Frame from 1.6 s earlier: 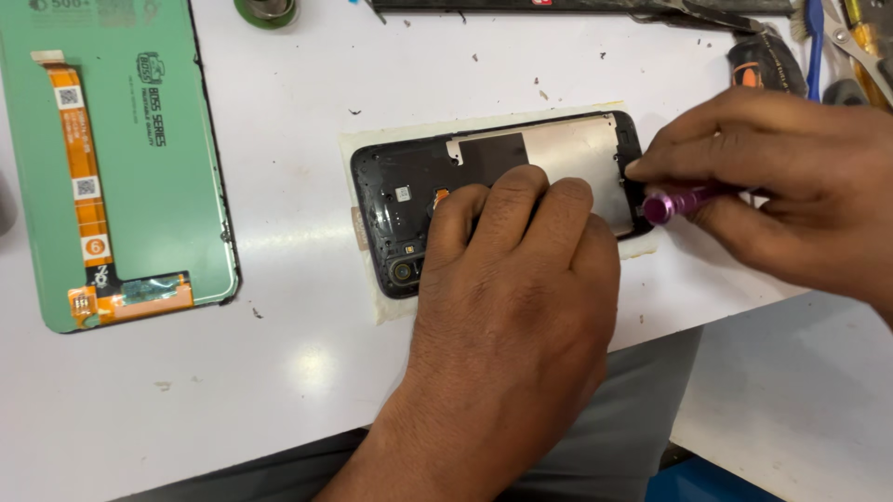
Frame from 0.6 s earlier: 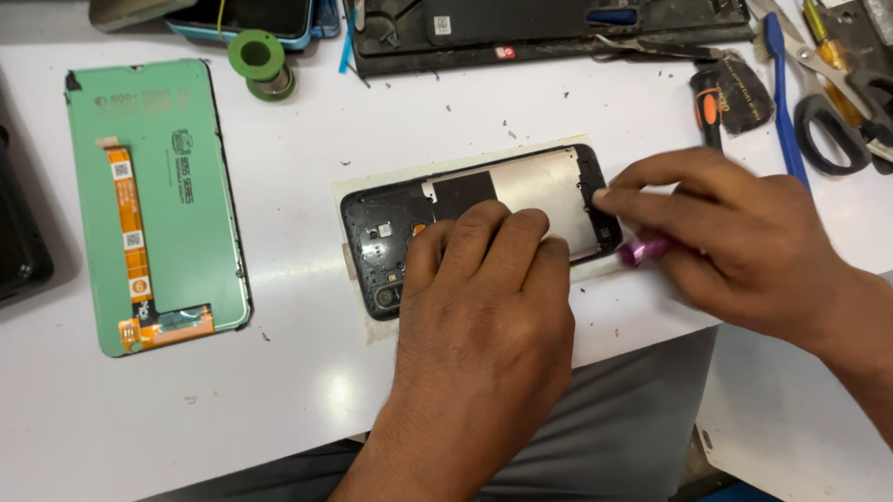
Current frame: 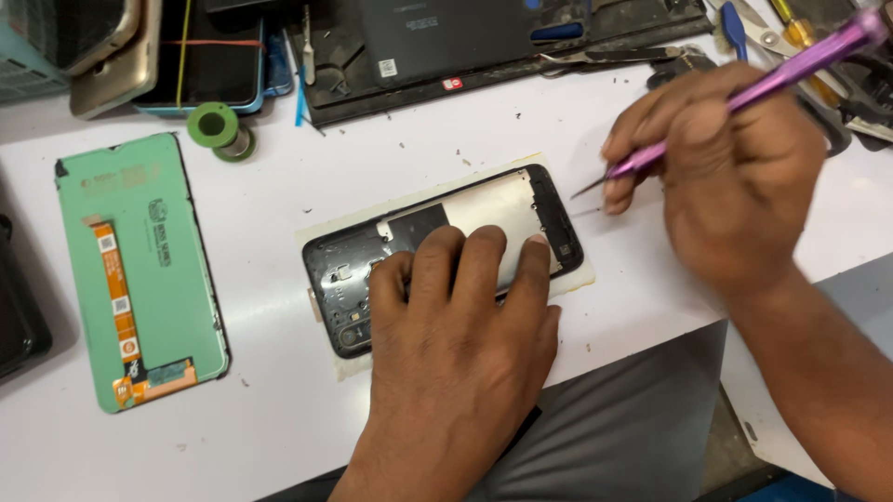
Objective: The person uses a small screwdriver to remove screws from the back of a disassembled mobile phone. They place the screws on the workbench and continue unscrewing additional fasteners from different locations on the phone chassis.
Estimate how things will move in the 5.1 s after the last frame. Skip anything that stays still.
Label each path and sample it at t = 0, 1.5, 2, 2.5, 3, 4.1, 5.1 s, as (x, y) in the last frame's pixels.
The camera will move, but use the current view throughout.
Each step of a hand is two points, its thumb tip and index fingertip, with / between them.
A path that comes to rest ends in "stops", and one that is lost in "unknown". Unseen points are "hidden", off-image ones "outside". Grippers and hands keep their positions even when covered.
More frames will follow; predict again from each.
purple precision screwdriver: (739, 100) (601, 148) (616, 167) (570, 197) hidden (498, 127) (638, 204)
opened black phone chassis: (442, 259) (391, 287) (391, 287) (446, 255) (447, 259) (448, 261) (442, 265)
left hand: (549, 314)/(537, 244) (640, 171)/(620, 133) (561, 254)/(538, 217) (526, 271)/(532, 249) (526, 289)/(535, 247) (527, 291)/(534, 244) (540, 300)/(540, 262)
right hand: (699, 121)/(649, 137) (555, 215)/(565, 177) (618, 147)/(648, 137) (624, 177)/(701, 147) (663, 167)/(707, 158) (481, 150)/(481, 133) (607, 217)/(574, 204)

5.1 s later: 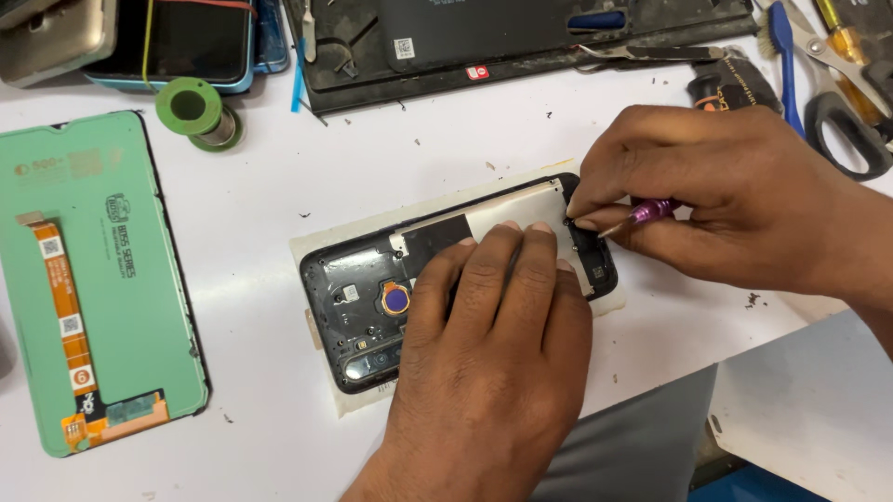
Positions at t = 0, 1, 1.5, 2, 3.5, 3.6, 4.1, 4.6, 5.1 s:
purple precision screwdriver: (656, 211) (678, 251) (649, 277) (643, 277) (726, 136) (714, 139) (698, 141) (658, 172) (648, 130)
opened black phone chassis: (458, 282) (460, 277) (460, 278) (461, 277) (446, 272) stops
left hand: (554, 314)/(555, 273) (562, 308)/(563, 274) (559, 312)/(559, 275) (556, 314)/(559, 260) (534, 311)/(538, 285) (533, 311)/(537, 285) (539, 312)/(539, 283) (547, 299)/(545, 272) (566, 203)/(539, 207)
right hand: (621, 223)/(587, 207) (640, 234)/(602, 204) (631, 255)/(588, 216) (641, 246)/(586, 216) (680, 161)/(627, 159) (666, 164)/(617, 166) (652, 169)/(607, 165) (568, 204)/(595, 193) (536, 162)/(613, 200)

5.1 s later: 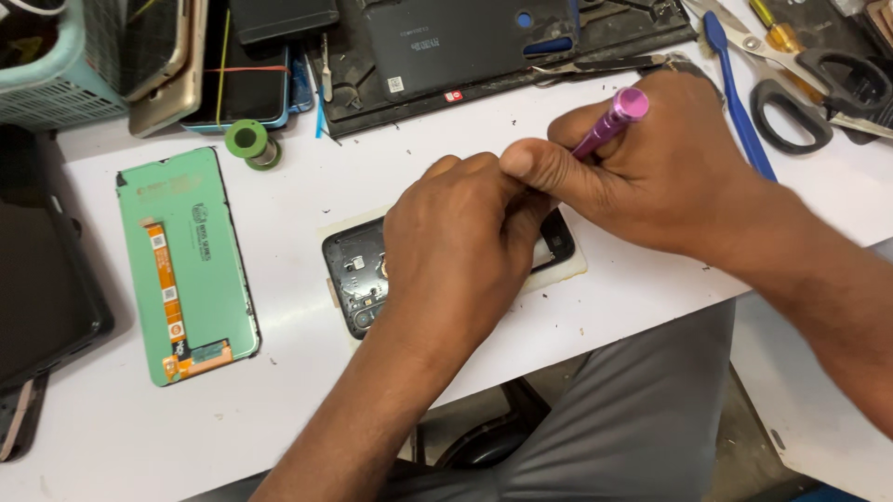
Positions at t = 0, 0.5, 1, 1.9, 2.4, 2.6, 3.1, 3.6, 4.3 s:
purple precision screwdriver: (603, 131) (567, 172) (555, 176) (512, 134) (488, 110) (450, 129) (436, 120) (586, 156) (579, 150)
opened black phone chassis: (446, 262) (453, 254) (455, 247) (461, 264) (462, 254) (463, 253) (462, 258) (462, 280) (470, 282)
left hand: (545, 199)/(524, 205) (546, 199)/(540, 183) (529, 230)/(529, 192) (536, 289)/(535, 237) (549, 279)/(534, 232) (553, 284)/(534, 232) (554, 289)/(535, 232) (551, 296)/(543, 264) (568, 290)/(555, 284)
right hand: (510, 166)/(587, 193) (589, 152)/(642, 131) (588, 165)/(671, 124) (636, 177)/(640, 161) (477, 136)/(463, 108) (442, 148)/(431, 132) (449, 141)/(460, 126) (552, 192)/(551, 188) (552, 198)/(553, 186)

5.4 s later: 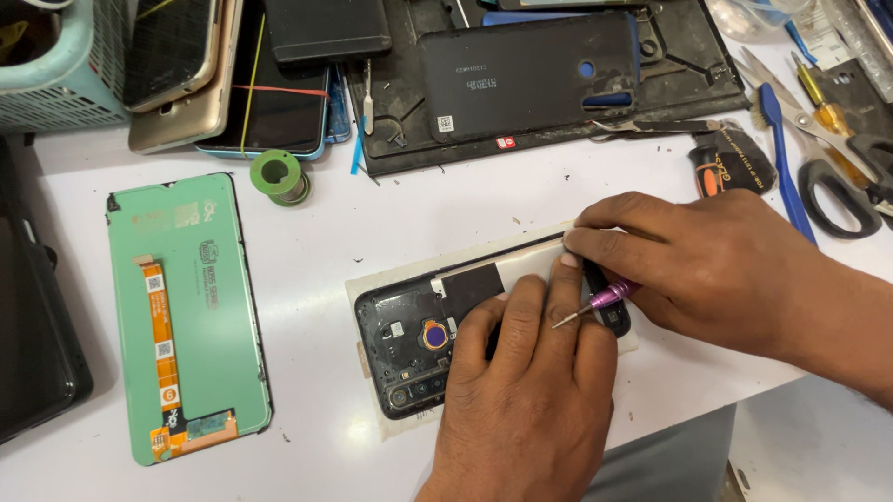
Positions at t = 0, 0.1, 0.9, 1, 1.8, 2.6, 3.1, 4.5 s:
purple precision screwdriver: (614, 293) (617, 292) (638, 100) (637, 94) (664, 165) (658, 175) (652, 210) hidden
opened black phone chassis: (491, 325) (491, 324) (483, 315) (483, 315) (470, 311) (471, 309) (471, 309) (475, 323)
left hand: (599, 352)/(583, 328) (602, 350)/(582, 330) (578, 347)/(567, 293) (571, 338)/(554, 269) (551, 308)/(527, 250) (555, 306)/(530, 254) (556, 305)/(523, 269) (571, 377)/(529, 259)
right hand: (612, 276)/(584, 241) (612, 273)/(581, 239) (666, 126)/(657, 102) (663, 116)/(653, 99) (615, 176)/(597, 194) (598, 198)/(592, 205) (590, 226)/(587, 227) (608, 230)/(658, 188)

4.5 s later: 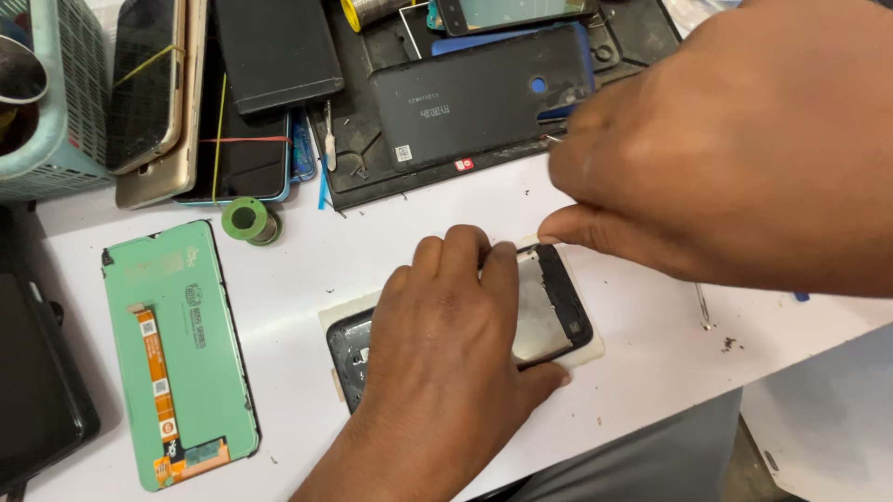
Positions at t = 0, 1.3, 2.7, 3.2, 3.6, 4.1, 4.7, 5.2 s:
purple precision screwdriver: hidden hidden (610, 259) (599, 246) (578, 233) (595, 241) (595, 243) (645, 244)
opened black phone chassis: (459, 332) (468, 338) (443, 322) (435, 327) (435, 330) (422, 317) (436, 326) (476, 315)
left hand: (556, 378)/(506, 267) (566, 386)/(519, 261) (527, 349)/(525, 243) (516, 326)/(529, 264) (517, 334)/(537, 260) (517, 352)/(478, 232) (513, 362)/(500, 246) (569, 355)/(518, 254)
right hand: (575, 234)/(623, 189) (774, 266)/(665, 217) (567, 295)/(555, 269) (586, 258)/(571, 270) (562, 257)/(557, 263) (557, 251)/(524, 226) (545, 260)/(524, 245) (589, 263)/(579, 225)

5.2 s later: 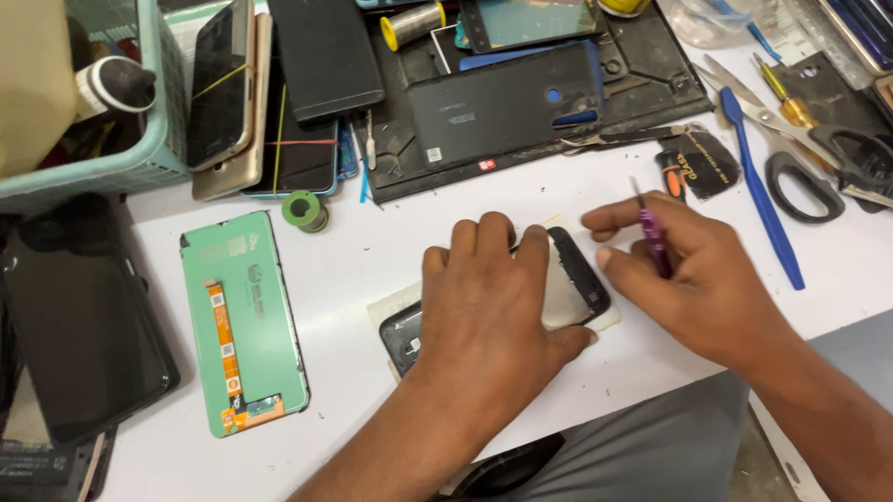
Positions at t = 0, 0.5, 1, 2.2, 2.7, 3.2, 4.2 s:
purple precision screwdriver: (656, 245) (672, 270) (554, 175) (449, 200) (537, 274) (540, 273) (637, 185)
opened black phone chassis: (495, 310) (511, 326) (517, 322) (522, 312) (514, 319) (513, 318) (516, 307)
left hand: (582, 348)/(535, 253) (491, 425)/(409, 273) (489, 423)/(386, 295) (498, 395)/(403, 276) (500, 397)/(406, 278) (504, 393)/(404, 277) (496, 381)/(407, 257)
right hand: (602, 262)/(592, 227) (620, 282)/(612, 242) (520, 199)/(506, 178) (456, 205)/(458, 184) (534, 288)/(513, 271) (537, 286)/(512, 271) (610, 203)/(587, 167)

